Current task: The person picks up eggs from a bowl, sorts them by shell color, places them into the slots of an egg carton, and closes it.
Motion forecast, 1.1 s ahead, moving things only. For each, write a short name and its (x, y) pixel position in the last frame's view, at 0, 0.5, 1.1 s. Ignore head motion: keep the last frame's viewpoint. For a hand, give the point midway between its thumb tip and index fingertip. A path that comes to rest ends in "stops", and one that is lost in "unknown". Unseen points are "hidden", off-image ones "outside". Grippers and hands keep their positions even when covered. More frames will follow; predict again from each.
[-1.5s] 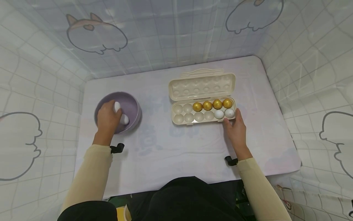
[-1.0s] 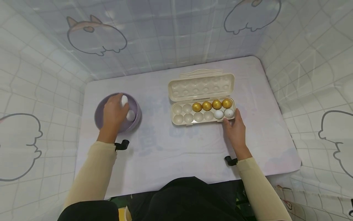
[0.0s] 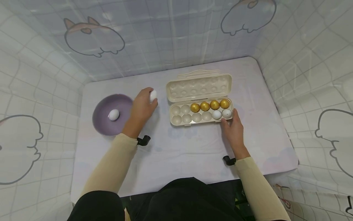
white egg: (153, 95) (169, 96) (186, 101)
left hand: (148, 94) (164, 95) (182, 100)

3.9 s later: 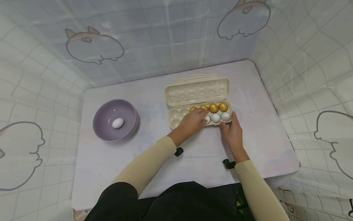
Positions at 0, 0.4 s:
left hand: (203, 117) (194, 111)

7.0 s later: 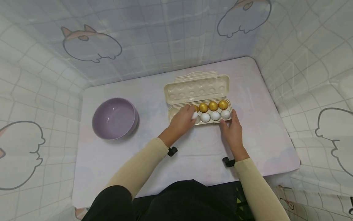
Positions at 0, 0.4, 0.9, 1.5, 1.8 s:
left hand: (190, 115) (192, 116) (193, 118) (193, 118) (181, 107)

